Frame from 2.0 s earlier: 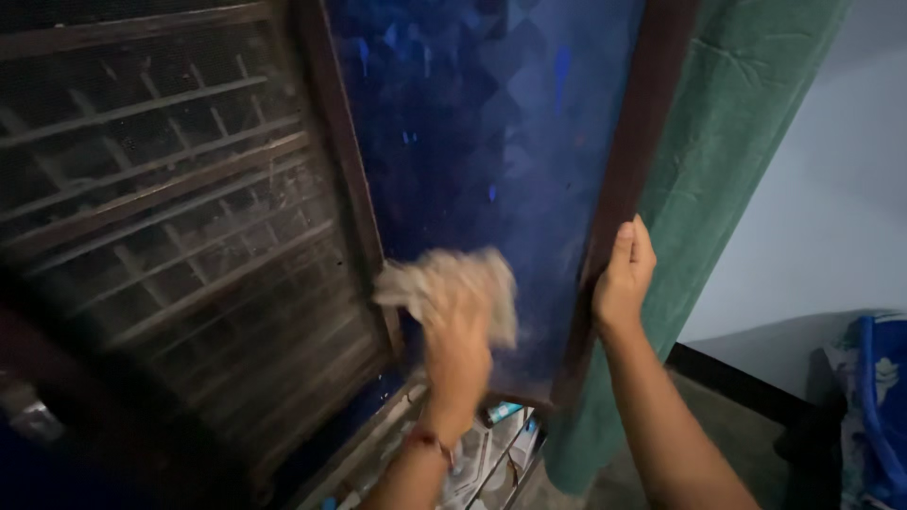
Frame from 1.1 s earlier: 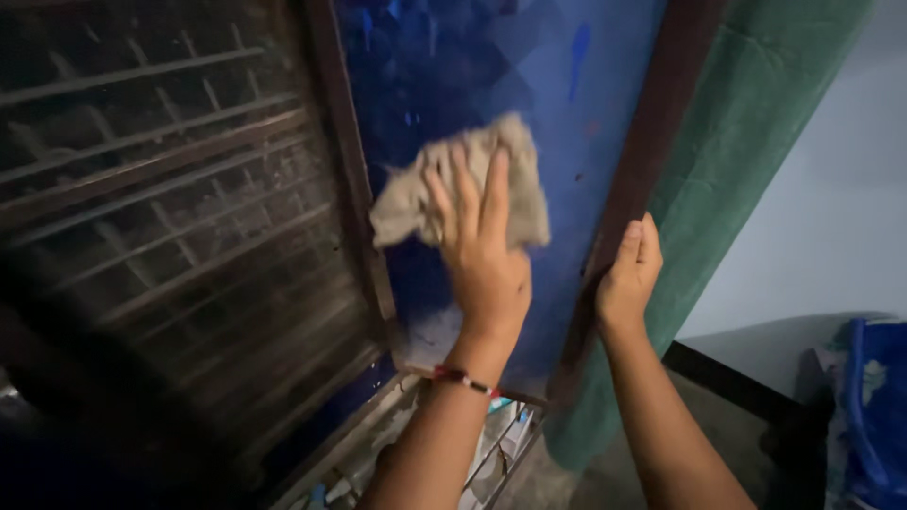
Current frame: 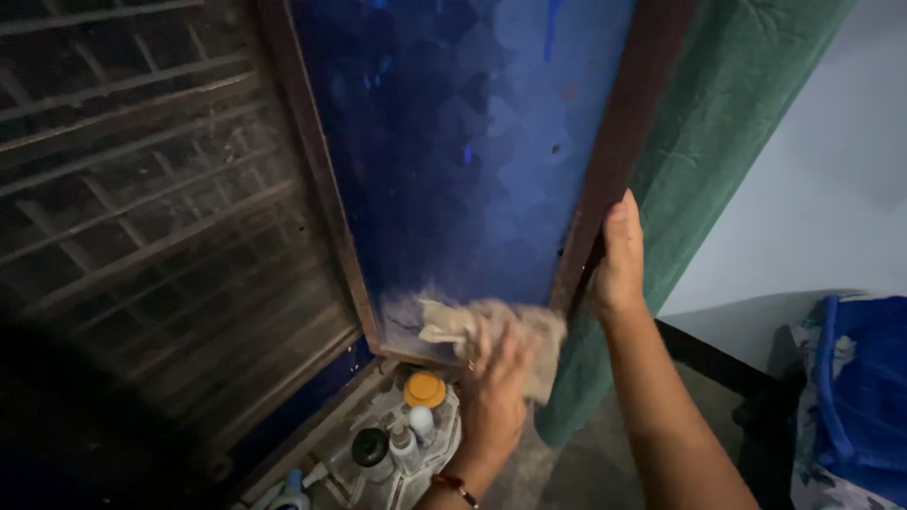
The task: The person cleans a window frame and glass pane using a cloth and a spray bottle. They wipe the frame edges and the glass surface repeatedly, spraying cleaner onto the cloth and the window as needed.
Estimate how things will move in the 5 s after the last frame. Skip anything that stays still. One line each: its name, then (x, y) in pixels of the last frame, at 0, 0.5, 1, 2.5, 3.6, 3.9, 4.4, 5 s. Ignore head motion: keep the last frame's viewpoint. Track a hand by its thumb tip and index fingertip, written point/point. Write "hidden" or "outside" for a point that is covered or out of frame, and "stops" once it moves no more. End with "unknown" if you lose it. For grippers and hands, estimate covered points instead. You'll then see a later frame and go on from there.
beige cleaning cloth: (499, 337) (481, 340) (447, 320) (516, 280) (455, 340) (365, 327) (385, 340) (403, 354)
left hand: (504, 363)/(539, 327) (508, 373)/(525, 334) (459, 340)/(490, 315) (542, 310)/(552, 267) (473, 368)/(491, 327) (391, 352)/(384, 306) (388, 367)/(379, 325) (407, 372)/(396, 331)
right hand: (624, 201)/(604, 165) (592, 282)/(566, 302) (597, 281)/(563, 285) (585, 290)/(554, 306) (596, 284)/(567, 289) (595, 284)/(565, 282) (599, 288)/(571, 276) (596, 285)/(569, 271)

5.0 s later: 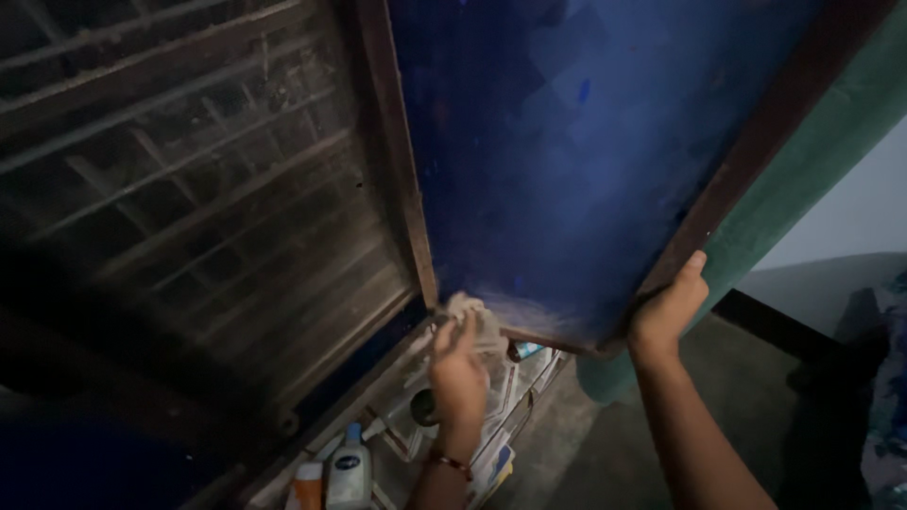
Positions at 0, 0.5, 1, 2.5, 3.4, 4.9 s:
beige cleaning cloth: (468, 323) (514, 329) (554, 331) (482, 366) (528, 322) (517, 245)
left hand: (471, 341)/(461, 298) (518, 346)/(522, 306) (530, 333)/(542, 304) (457, 353)/(461, 347) (405, 290)/(392, 264) (398, 244)/(391, 221)
right hand: (704, 258)/(663, 239) (702, 257)/(660, 244) (701, 263)/(664, 247) (693, 308)/(671, 311) (539, 356)/(549, 306) (518, 295)/(514, 269)

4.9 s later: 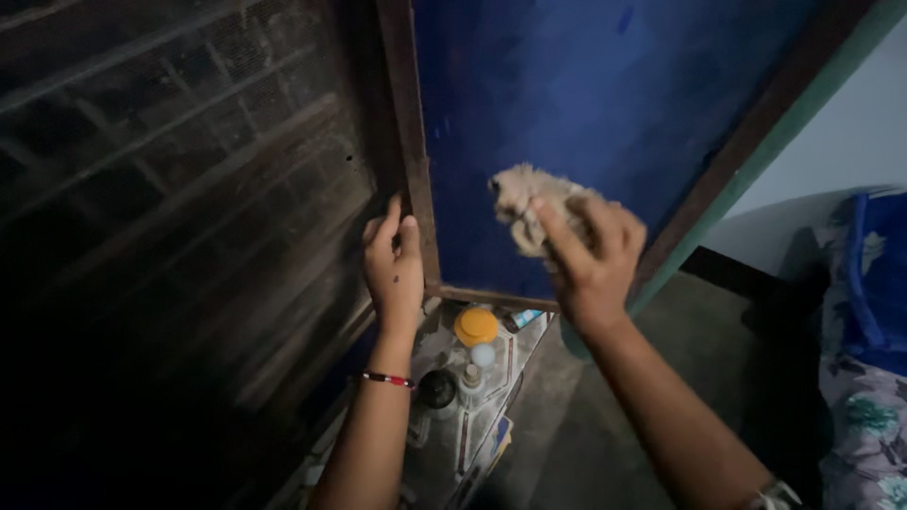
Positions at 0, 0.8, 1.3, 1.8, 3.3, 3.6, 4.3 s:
beige cleaning cloth: (539, 208) (552, 302) (578, 331) (612, 286) (458, 295) (479, 300) (446, 311)
left hand: (407, 224)/(394, 200) (408, 223)/(393, 200) (491, 276)/(466, 249) (597, 304)/(595, 271) (459, 295)/(460, 284) (485, 304)/(483, 296) (453, 310)/(402, 314)
right hand: (543, 261)/(542, 233) (572, 326)/(557, 300) (612, 367)/(598, 332) (655, 337)/(659, 300) (644, 305)/(638, 285) stops

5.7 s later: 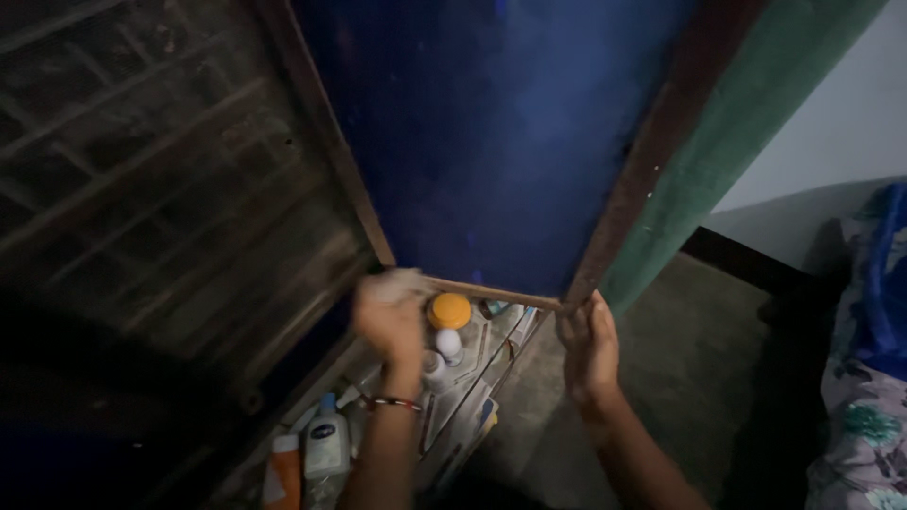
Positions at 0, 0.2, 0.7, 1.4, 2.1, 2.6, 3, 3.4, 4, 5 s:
beige cleaning cloth: (398, 286) (394, 281) (396, 280) (394, 279) (428, 289) (426, 285) (526, 309) (473, 300) (557, 317) (406, 285)
left hand: (422, 281)/(409, 278) (408, 280)/(396, 279) (407, 276)/(391, 271) (423, 275)/(408, 277) (445, 291)/(429, 283) (441, 281)/(427, 277) (538, 316)/(525, 298) (505, 293)/(491, 288) (553, 322)/(547, 300) (408, 296)/(395, 276)
right hand: (604, 306)/(591, 288) (583, 304)/(540, 297) (552, 297)/(487, 287) (543, 299)/(494, 289) (555, 296)/(510, 288) (558, 300)/(526, 294) (564, 302)/(533, 293) (595, 315)/(557, 301) (589, 312)/(552, 301) (550, 306)/(513, 297)

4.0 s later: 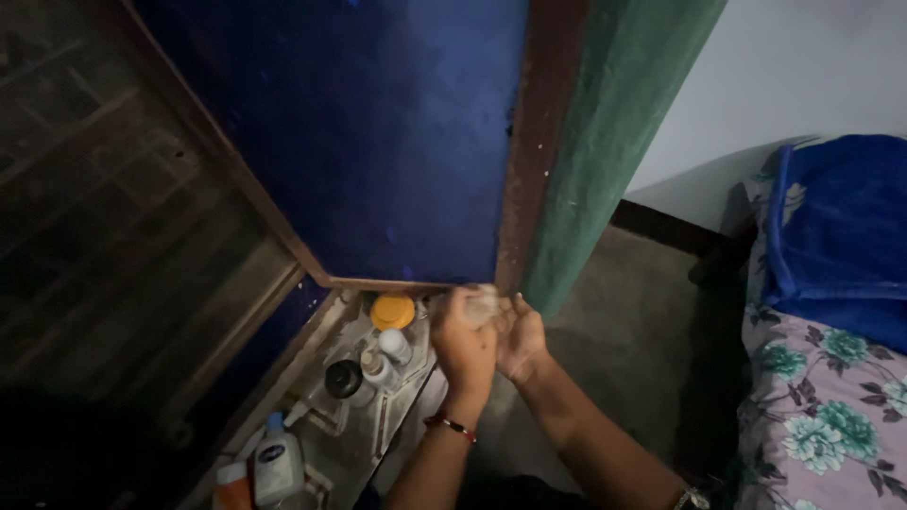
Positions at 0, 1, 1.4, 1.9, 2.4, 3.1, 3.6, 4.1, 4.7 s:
beige cleaning cloth: (480, 305) (328, 294) (328, 300) (341, 290) (329, 292) (359, 295) (344, 291) (458, 309) (484, 308)
left hand: (478, 310)/(468, 289) (332, 305)/(316, 287) (337, 292)/(325, 294) (345, 296)/(332, 290) (348, 302)/(339, 305) (365, 291)/(356, 293) (360, 287)/(347, 285) (465, 306)/(460, 287) (483, 310)/(478, 299)
right hand: (518, 296)/(481, 290) (478, 295)/(443, 291) (456, 294)/(426, 293) (408, 281)/(373, 284) (421, 283)/(390, 281) (458, 290)/(437, 289) (485, 299)/(453, 289) (501, 303)/(473, 293) (497, 299)/(472, 291)

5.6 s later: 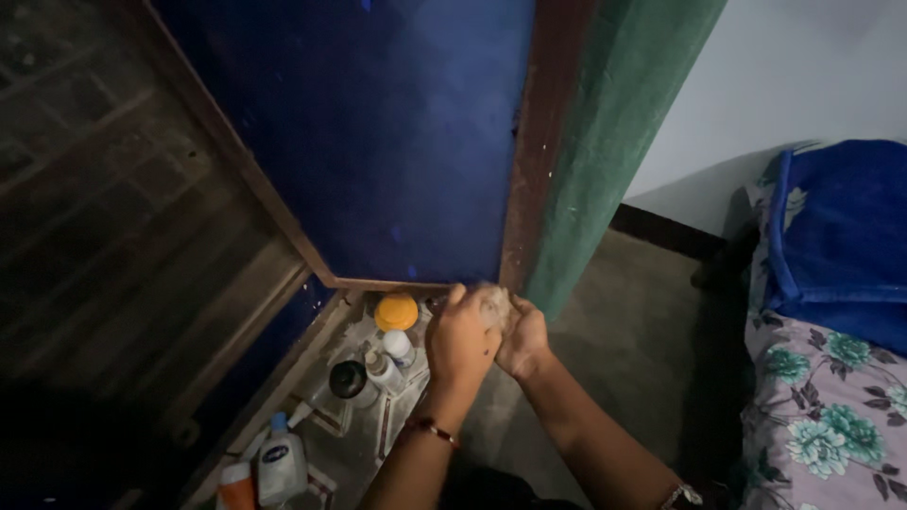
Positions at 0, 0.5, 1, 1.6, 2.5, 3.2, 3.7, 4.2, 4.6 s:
beige cleaning cloth: (492, 305) (457, 282) (472, 293) (481, 299) (487, 332) (558, 363) (330, 291) (280, 320) (470, 314)
left hand: (495, 309)/(487, 289) (475, 303)/(480, 286) (482, 300)/(483, 289) (482, 316)/(485, 293) (488, 335)/(478, 318) (540, 373)/(564, 351) (363, 301)/(308, 284) (319, 312)/(318, 313) (460, 318)/(453, 318)
right hand: (510, 296)/(477, 289) (508, 296)/(477, 287) (503, 300)/(474, 293) (521, 302)/(490, 286) (585, 316)/(560, 329) (572, 312)/(528, 333) (556, 273)/(541, 256) (553, 258)/(534, 259) (529, 261)/(509, 261)

